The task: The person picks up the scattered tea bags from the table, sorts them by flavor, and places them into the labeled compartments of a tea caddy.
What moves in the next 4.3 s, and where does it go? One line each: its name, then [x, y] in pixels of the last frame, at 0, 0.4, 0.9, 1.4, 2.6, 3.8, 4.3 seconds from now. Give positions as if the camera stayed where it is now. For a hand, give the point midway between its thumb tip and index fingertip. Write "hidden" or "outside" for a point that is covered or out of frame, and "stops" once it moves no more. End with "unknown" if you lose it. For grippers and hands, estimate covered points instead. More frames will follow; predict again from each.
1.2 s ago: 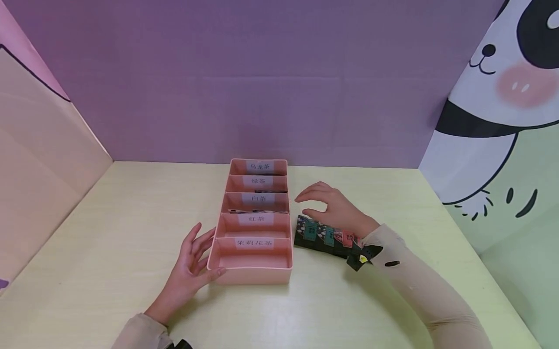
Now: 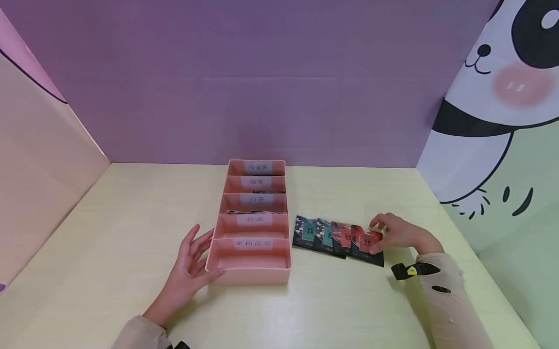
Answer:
red and black tea bag: [366, 245] [367, 246] [369, 247] [372, 248] [309, 206] [244, 227] hidden
right hand: [360, 239] [361, 240] [366, 240] [369, 234] [315, 193] [252, 219] [244, 236]

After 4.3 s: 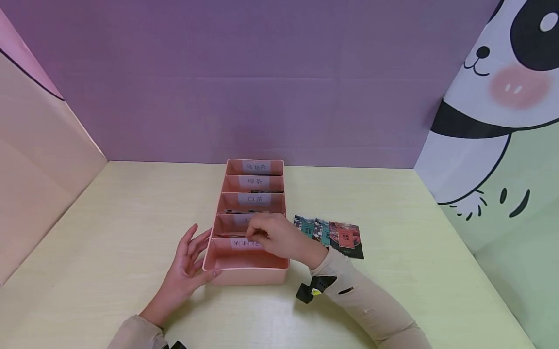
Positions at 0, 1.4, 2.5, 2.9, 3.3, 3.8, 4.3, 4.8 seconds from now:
red and black tea bag: [346, 239] hidden [348, 239] [349, 239] [347, 243] [345, 242] [330, 226] [305, 202]
right hand: [242, 236] [292, 224] [333, 234] [336, 231] [339, 230] [340, 226] [331, 213] [312, 192]

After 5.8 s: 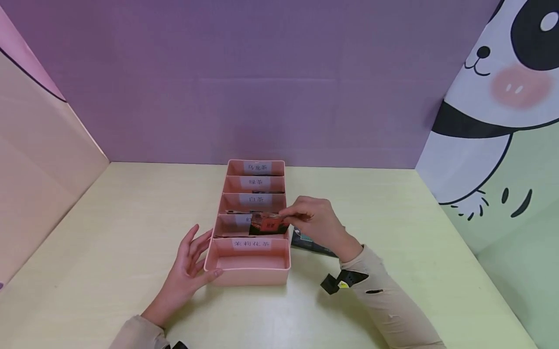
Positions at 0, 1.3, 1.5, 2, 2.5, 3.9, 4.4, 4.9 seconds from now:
teal and black tea bag: [326, 239] [326, 239] [326, 239] [329, 238] [332, 237] [331, 227] [310, 204] [271, 214]
right hand: [275, 217] [280, 227] [290, 222] [312, 229] [323, 235] [331, 212] [316, 192] [283, 203]

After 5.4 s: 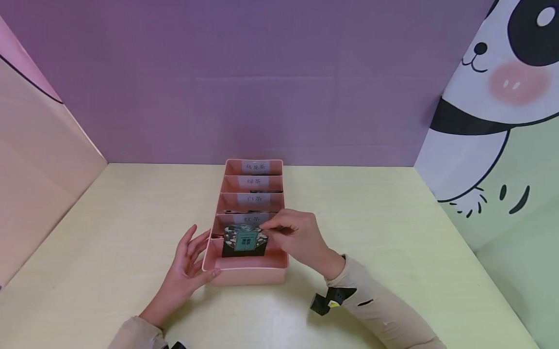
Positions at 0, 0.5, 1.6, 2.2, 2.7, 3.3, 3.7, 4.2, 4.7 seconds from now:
teal and black tea bag: [245, 240] [236, 262] stops
teal and black tea bag: [303, 234] [303, 234] [303, 234] [303, 234] [304, 236] [307, 233] [314, 226] [312, 216] [292, 208]
right hand: [256, 228] [245, 255] [264, 235] [300, 221] [297, 225] [303, 221] [309, 211] [312, 201] [297, 198]

